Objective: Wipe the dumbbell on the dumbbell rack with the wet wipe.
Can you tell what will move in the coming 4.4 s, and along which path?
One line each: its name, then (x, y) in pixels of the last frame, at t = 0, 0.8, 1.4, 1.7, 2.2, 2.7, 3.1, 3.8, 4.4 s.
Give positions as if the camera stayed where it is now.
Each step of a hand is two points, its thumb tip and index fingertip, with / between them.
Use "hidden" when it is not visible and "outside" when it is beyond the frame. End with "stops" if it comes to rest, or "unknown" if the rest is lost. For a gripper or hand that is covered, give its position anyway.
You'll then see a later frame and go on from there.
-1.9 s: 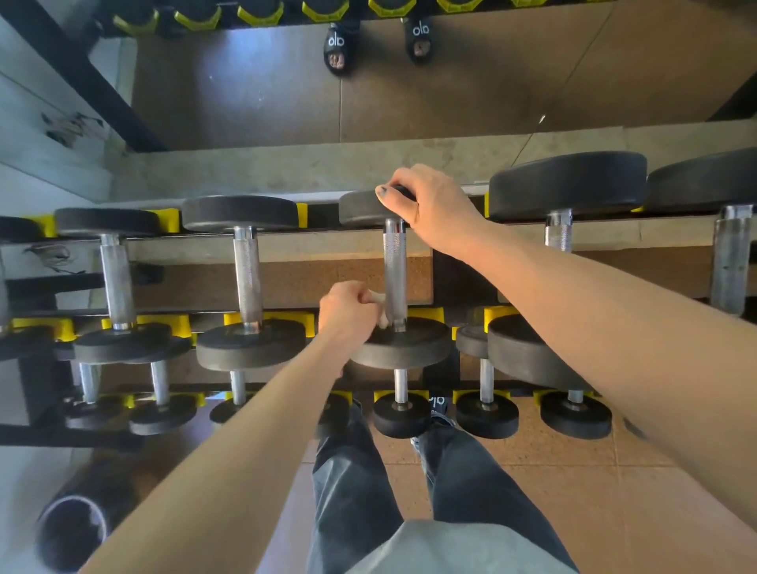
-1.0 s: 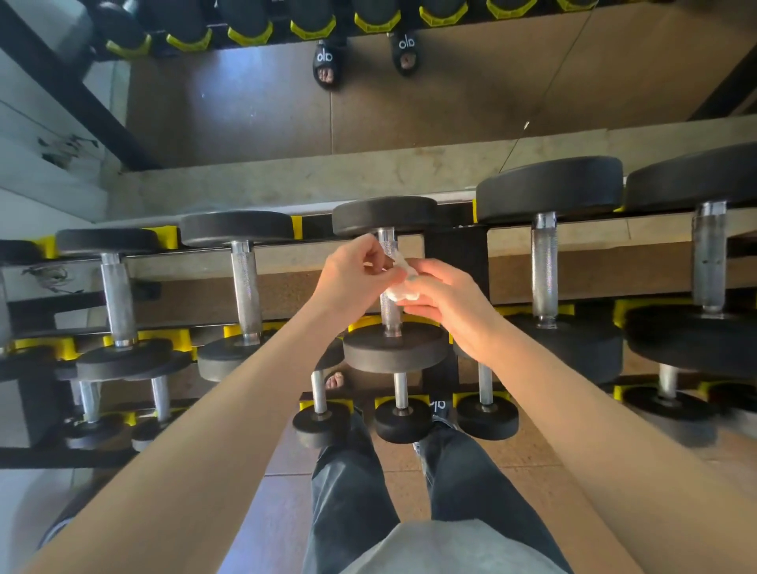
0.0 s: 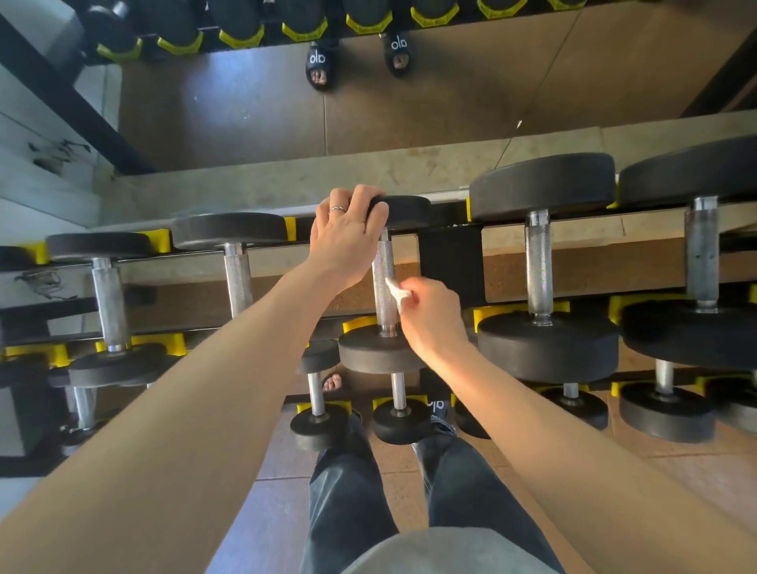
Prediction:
white wet wipe: (397, 291) (396, 303) (579, 230) (557, 221) (549, 229) (543, 225) (561, 235) (515, 242) (584, 229)
left hand: (377, 205)/(384, 199) (379, 203)/(385, 196) (550, 155)/(555, 153) (544, 157)/(547, 159) (551, 157)/(554, 161) (546, 162)/(554, 163) (549, 163)/(559, 160) (556, 157)/(552, 164) (552, 156)/(556, 163)
right hand: (409, 295)/(400, 286) (405, 314)/(396, 305) (587, 232)/(591, 228) (562, 221)/(552, 221) (534, 217)/(547, 217) (527, 220)/(534, 231) (556, 221)/(542, 229) (521, 238)/(519, 222) (590, 230)/(584, 219)

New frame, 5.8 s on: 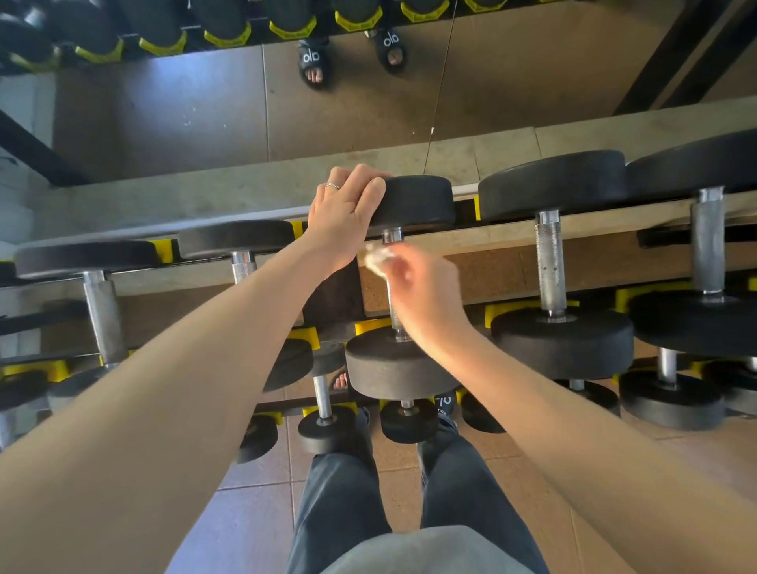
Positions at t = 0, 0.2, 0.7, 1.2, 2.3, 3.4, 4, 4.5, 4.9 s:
white wet wipe: (377, 258) (379, 305) (414, 287) (376, 283) (375, 334) (408, 321) (379, 338) (477, 291) (515, 258)
left hand: (374, 181)/(389, 183) (375, 180)/(389, 182) (374, 179)/(387, 181) (373, 180)/(387, 183) (374, 180)/(387, 184) (373, 180)/(384, 185) (375, 181)/(388, 183) (436, 163)/(427, 133) (575, 148)/(577, 144)
right hand: (382, 255)/(379, 250) (385, 307)/(374, 292) (405, 273)/(406, 272) (387, 284)/(379, 272) (385, 332)/(379, 333) (388, 336)/(398, 351) (385, 326)/(399, 345) (487, 292)/(478, 285) unknown

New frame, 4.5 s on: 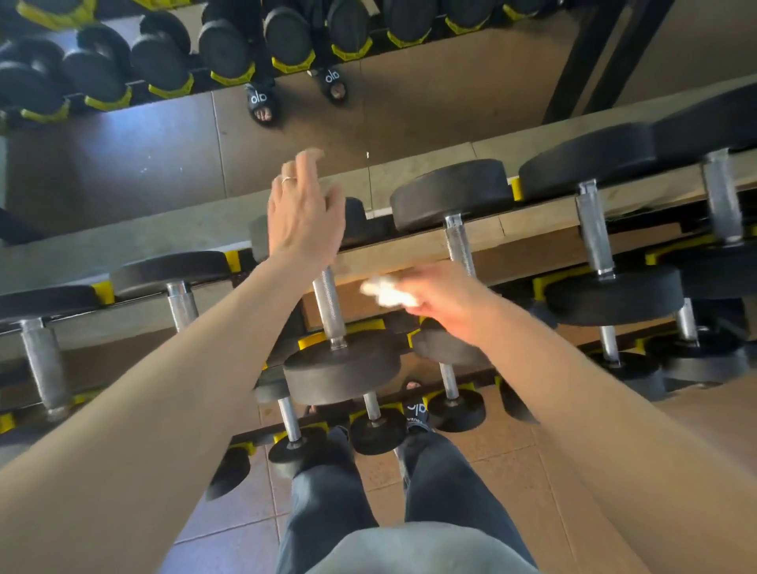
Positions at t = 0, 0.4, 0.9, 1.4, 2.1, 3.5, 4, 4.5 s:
white wet wipe: (388, 292) (421, 260) (458, 223) (459, 224) (451, 231) (447, 241) (486, 252) (474, 252)
left hand: (332, 185)/(322, 159) (453, 160)/(461, 156) (452, 160)/(454, 172) (450, 164)/(452, 174) (454, 162)/(455, 176) (453, 160)/(449, 177) (452, 162)/(448, 180) (452, 162)/(454, 178)

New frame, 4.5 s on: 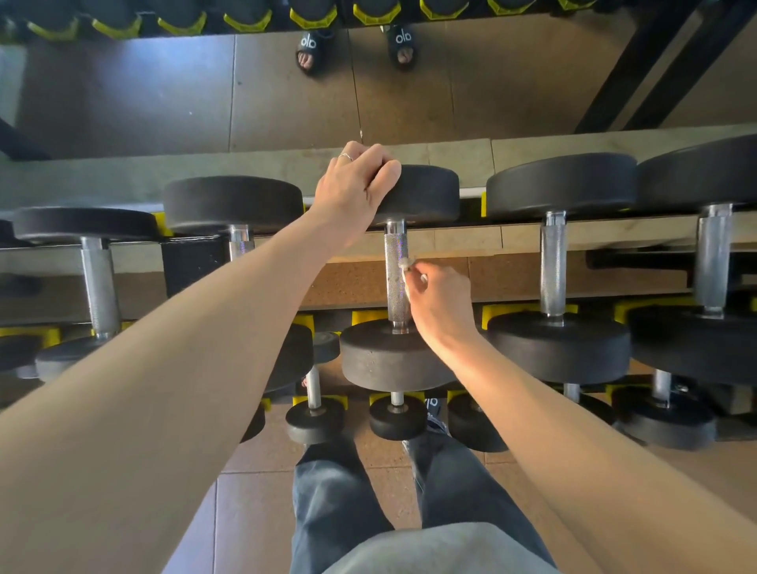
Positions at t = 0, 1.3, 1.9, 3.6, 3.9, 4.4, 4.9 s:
white wet wipe: (408, 267) (378, 266) (441, 304) (551, 225) (546, 227) (536, 229) (586, 233)
left hand: (389, 162)/(392, 181) (392, 162)/(390, 184) (390, 163)/(390, 183) (572, 160)/(565, 164) (573, 163)/(571, 161) (569, 175)/(573, 162) (574, 149)/(562, 164)
right hand: (406, 269)/(405, 274) (396, 277)/(378, 259) (443, 307)/(434, 305) (563, 218)/(556, 217) (534, 260)/(520, 225) (575, 275)/(542, 220) (574, 255)/(571, 228)

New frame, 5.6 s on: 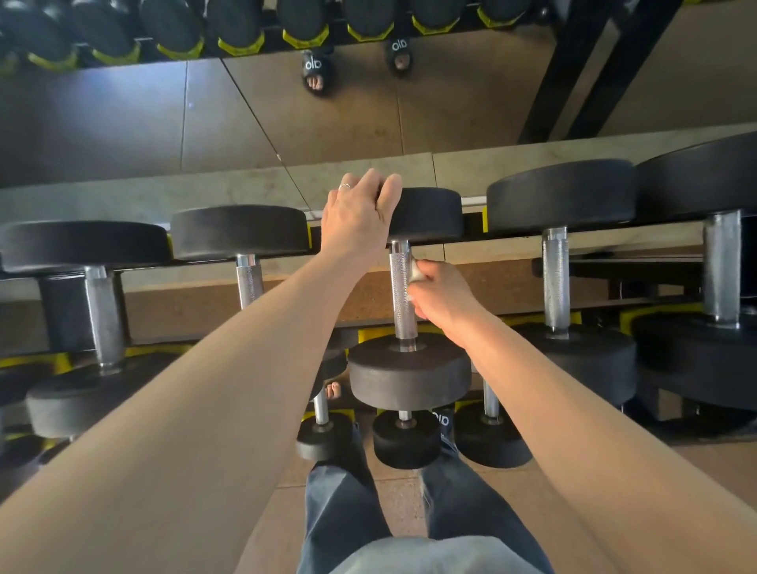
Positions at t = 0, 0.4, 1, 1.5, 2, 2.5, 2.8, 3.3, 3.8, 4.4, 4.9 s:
white wet wipe: (416, 273) (388, 260) (416, 291) (416, 286) (355, 319) (444, 306) (420, 318) (376, 340) (433, 332) (469, 292) (548, 295)
left hand: (389, 178)/(389, 193) (388, 179)/(389, 198) (388, 177)/(389, 195) (388, 178)/(389, 199) (389, 177)/(389, 201) (389, 178)/(389, 200) (389, 179)/(389, 201) (387, 179)/(387, 201) (387, 177)/(390, 198) (487, 223)/(490, 219) (541, 281)/(538, 292)
right hand: (414, 285)/(405, 267) (397, 288)/(386, 249) (416, 299)/(416, 275) (432, 302)/(415, 273) (387, 338)/(356, 317) (447, 305)/(446, 299) (413, 324)/(411, 316) (406, 343)/(394, 361) (445, 326)/(445, 342) (503, 290)/(468, 271) (575, 297)/(579, 273)

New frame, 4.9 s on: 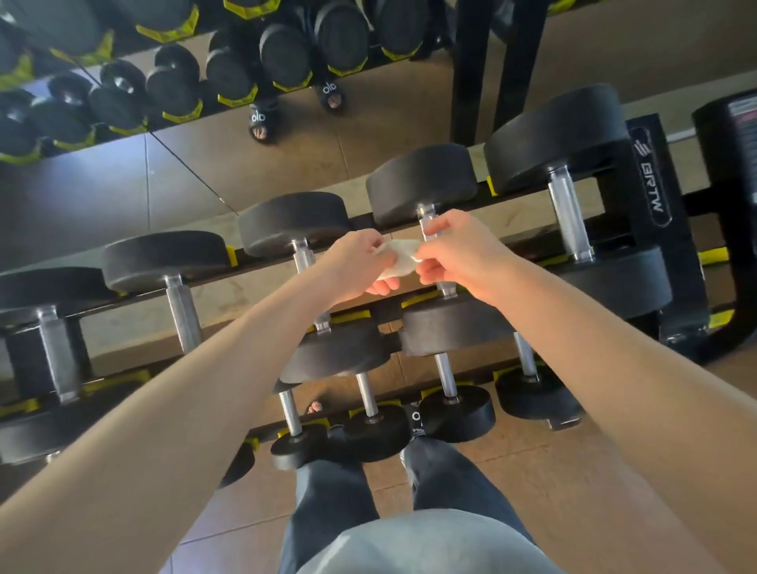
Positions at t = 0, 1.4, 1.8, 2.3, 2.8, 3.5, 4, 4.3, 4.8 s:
white wet wipe: (400, 257) (469, 226) hidden hidden hidden (430, 216) (451, 225) (454, 242) (462, 237)
left hand: (390, 246)/(394, 256) (425, 132)/(426, 135) (428, 134)/(429, 160) (424, 133)/(425, 159) stops
right hand: (416, 253)/(421, 235) (472, 222)/(475, 221) (445, 212)/(438, 212) (401, 243)/(397, 228) (434, 242)/(421, 234) (440, 246)/(430, 219) (458, 224)/(451, 219) (470, 238)/(456, 229) (455, 234)/(463, 232)

